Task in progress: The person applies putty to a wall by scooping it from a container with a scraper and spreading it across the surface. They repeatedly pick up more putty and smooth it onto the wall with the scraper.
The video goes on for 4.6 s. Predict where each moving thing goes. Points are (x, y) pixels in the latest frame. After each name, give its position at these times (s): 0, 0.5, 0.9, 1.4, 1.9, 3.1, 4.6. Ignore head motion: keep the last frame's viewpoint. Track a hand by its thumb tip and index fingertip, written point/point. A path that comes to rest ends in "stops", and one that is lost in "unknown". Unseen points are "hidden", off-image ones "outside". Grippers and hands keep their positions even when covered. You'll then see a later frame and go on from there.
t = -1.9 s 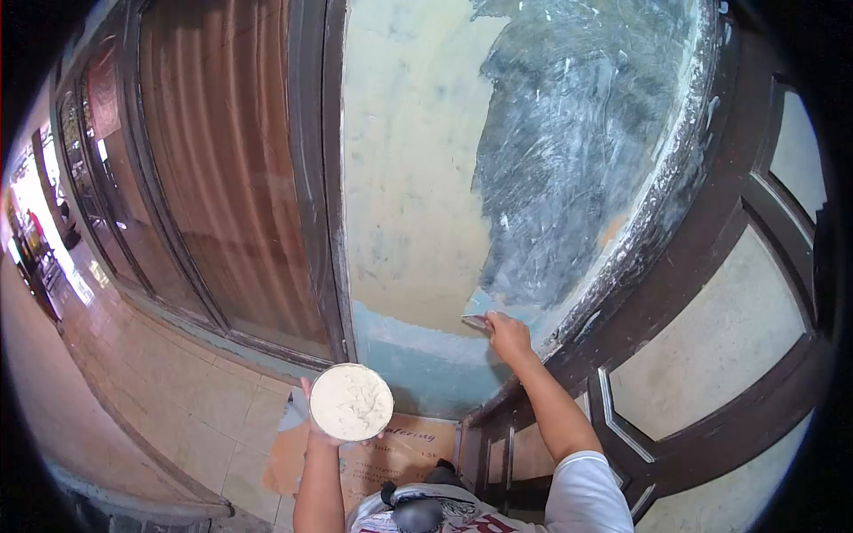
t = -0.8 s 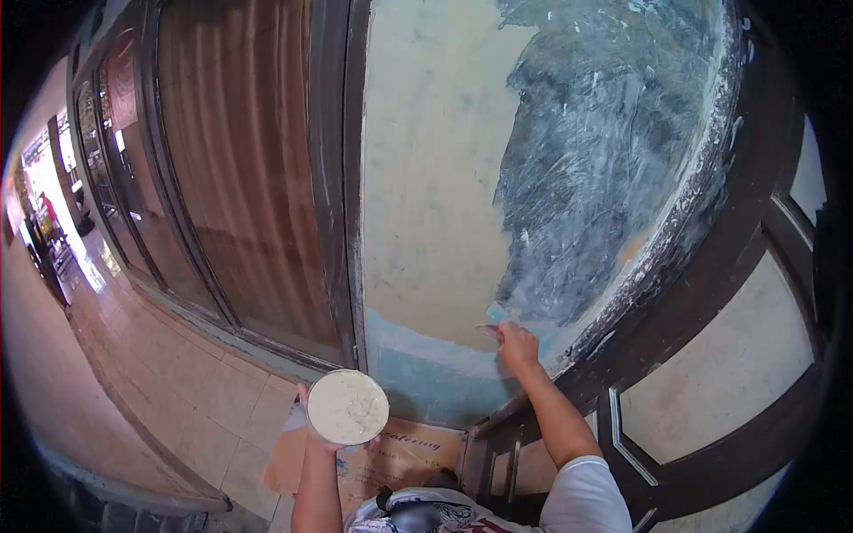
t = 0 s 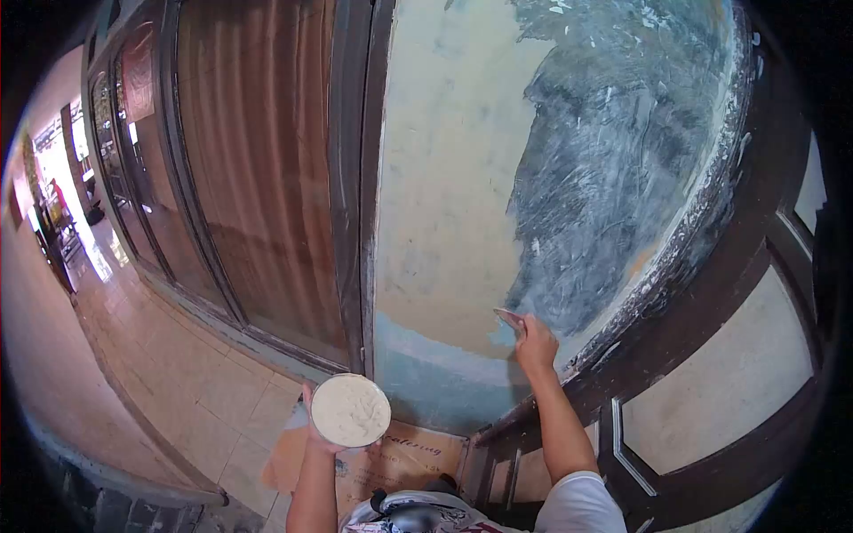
round container of putty: (350, 410) (351, 413) (354, 413) (355, 412) (352, 411) (385, 397) (366, 396)
red putty scraper: (509, 318) (492, 348) (503, 332) (520, 315) (490, 347) (450, 382) (503, 342)
left hand: (302, 385)/(363, 383) (300, 389)/(361, 385) (303, 388)/(366, 387) (308, 384)/(368, 385) (302, 386)/(362, 382) (330, 360)/(408, 366) (312, 370)/(382, 369)
right hand: (519, 332)/(517, 329) (507, 349)/(505, 344) (512, 341)/(513, 339) (527, 326)/(527, 322) (509, 343)/(509, 340) (461, 405)/(447, 396) (512, 346)/(511, 339)

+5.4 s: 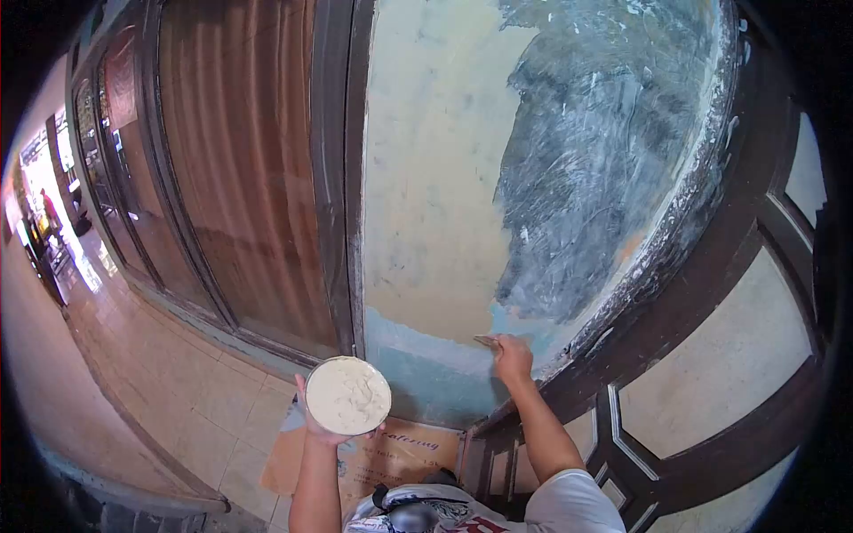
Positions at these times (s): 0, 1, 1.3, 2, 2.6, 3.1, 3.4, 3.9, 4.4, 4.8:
round container of putty: (348, 396) (341, 399) (342, 401) (340, 404) stops
red putty scraper: (488, 341) (488, 339) (499, 327) (499, 339) (509, 318) (494, 347) (499, 337) (486, 336) (510, 312) (519, 311)
left hand: (292, 374)/(361, 367) (288, 377)/(351, 371) (289, 379)/(353, 373) stops
right hand: (501, 339)/(500, 333) (502, 341)/(501, 334) (509, 333)/(508, 330) (512, 342)/(509, 336) (518, 332)/(518, 326) (510, 348)/(508, 344) (513, 343)/(511, 338) (500, 338)/(499, 334) (518, 322)/(517, 319) (529, 318)/(531, 313)

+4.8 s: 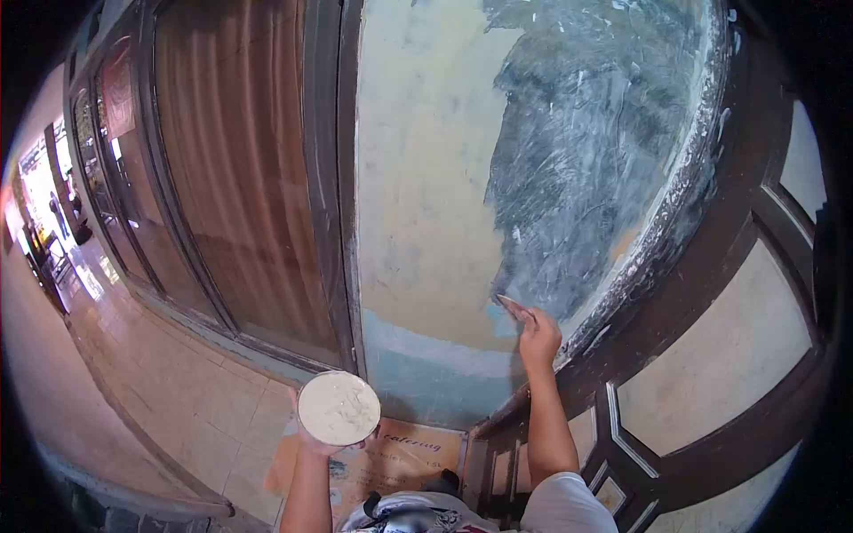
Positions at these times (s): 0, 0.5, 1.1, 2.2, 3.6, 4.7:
round container of putty: (339, 409) (391, 391) (401, 395) (404, 379) (410, 383) (387, 406)
red putty scraper: (514, 310) (448, 376) (473, 386) (470, 365) (462, 366) (521, 347)
left hand: (287, 388)/(347, 380) (341, 362)/(407, 360) (355, 362)/(418, 364) (357, 344)/(424, 352) (363, 345)/(432, 357) (338, 376)/(404, 381)
right hand: (524, 318)/(526, 313) (443, 353)/(434, 353) (478, 367)/(469, 364) (488, 380)/(472, 370) (475, 385)/(454, 374) (533, 348)/(529, 341)

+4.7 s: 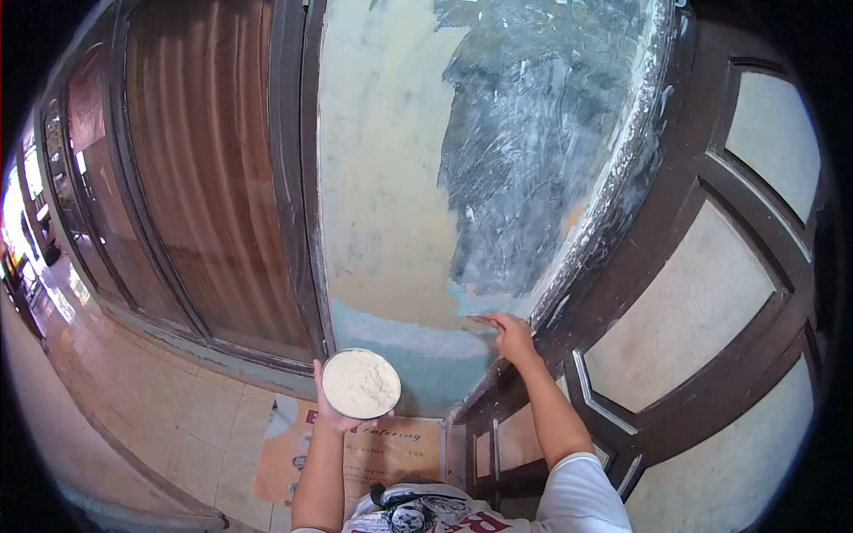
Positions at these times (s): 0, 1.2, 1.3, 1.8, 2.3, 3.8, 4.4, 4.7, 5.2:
round container of putty: (361, 384) (357, 388) (354, 386) (342, 384) (347, 390) (374, 330) (393, 335) (394, 338) (410, 346)
red putty scraper: (484, 321) (465, 317) (470, 299) (459, 322) (467, 298) (454, 276) (455, 276) stops
left hand: (312, 359)/(375, 358) (306, 370)/(367, 361) (303, 369)/(364, 358) (293, 370)/(351, 359) (296, 378)/(353, 363) (298, 313)/(379, 282) (314, 313)/(399, 287) (315, 316)/(396, 291) (321, 325)/(405, 294)
right hand: (496, 321)/(491, 314) (481, 315)/(474, 308) (482, 311)/(475, 303) (474, 322)/(468, 315) (479, 306)/(472, 297) (474, 313)/(457, 303) (476, 314)/(457, 302) (481, 311)/(463, 302) (482, 306)/(464, 293)

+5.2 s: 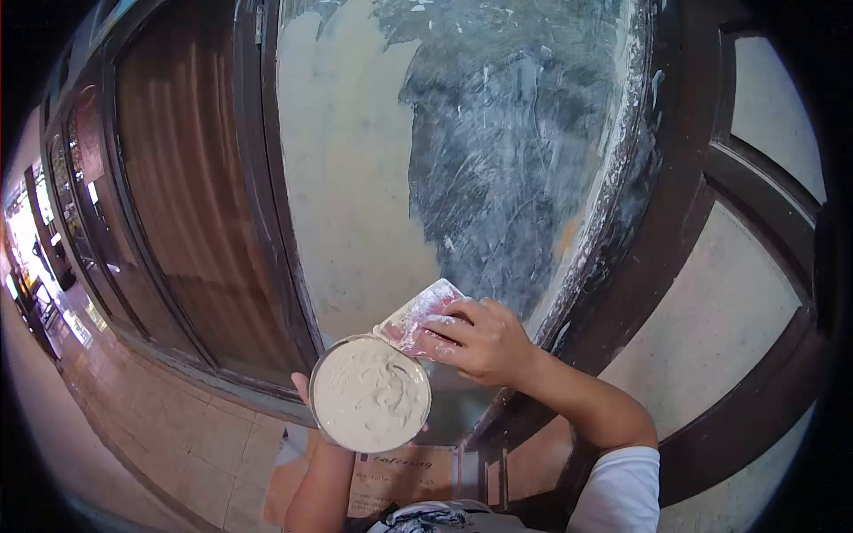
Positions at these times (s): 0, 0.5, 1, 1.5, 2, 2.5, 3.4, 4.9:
round container of putty: (371, 393) (314, 420) (312, 424) (311, 423) (308, 423) (300, 428) (313, 419) (349, 373)
red putty scraper: (422, 321) (478, 345) (471, 344) (474, 341) (470, 340) (470, 339) (475, 345) (434, 326)
left hand: (283, 370)/(363, 340) (246, 407)/(311, 377) (248, 415)/(303, 384) (246, 412)/(312, 382) (246, 413)/(308, 384) (240, 420)/(295, 389) (250, 409)/(319, 381) (280, 357)/(359, 333)
right hand: (448, 351)/(425, 339) (491, 344)/(486, 339) (482, 347)/(480, 343) (484, 344)/(484, 339) (481, 348)/(480, 343) (482, 343)/(480, 338) (490, 350)/(485, 345) (465, 342)/(443, 335)

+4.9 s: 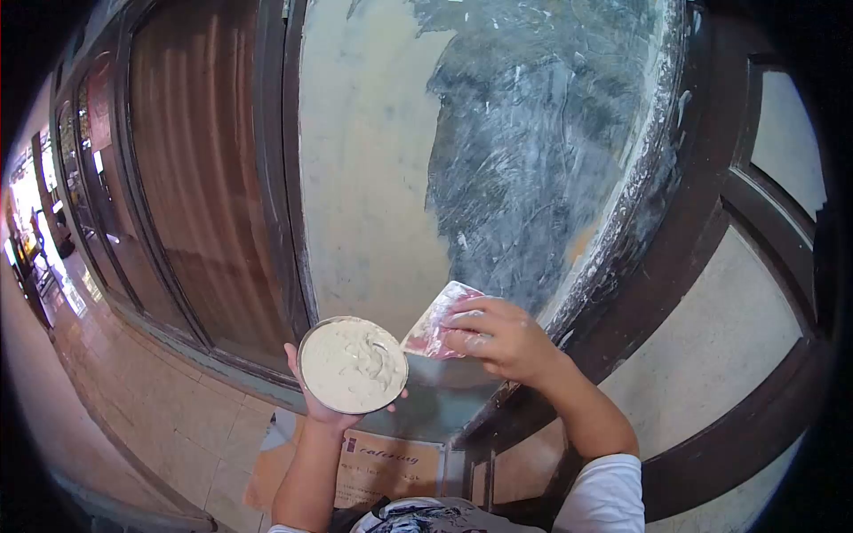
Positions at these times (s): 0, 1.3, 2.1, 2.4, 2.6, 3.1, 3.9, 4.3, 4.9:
round container of putty: (352, 365) (352, 379) (329, 392) (325, 394) (321, 398) (316, 401) (307, 406) (304, 404) (300, 400)
red putty scraper: (445, 324) (482, 315) (487, 332) (483, 335) (480, 347) (484, 334) (490, 340) (483, 354) (491, 334)
left hand: (281, 344)/(365, 325) (284, 353)/(366, 338) (267, 375)/(344, 357) (261, 379)/(342, 360) (257, 382)/(332, 361) (252, 386)/(329, 365) (245, 396)/(311, 368) (243, 396)/(309, 368) (236, 394)/(304, 362)
right hand: (475, 343)/(454, 333) (505, 331)/(496, 317) (498, 337)/(496, 330) (496, 342)/(493, 337) (494, 346)/(493, 340) (496, 344)/(494, 338) (503, 348)/(499, 340) (499, 353)/(497, 348) (502, 344)/(500, 338)

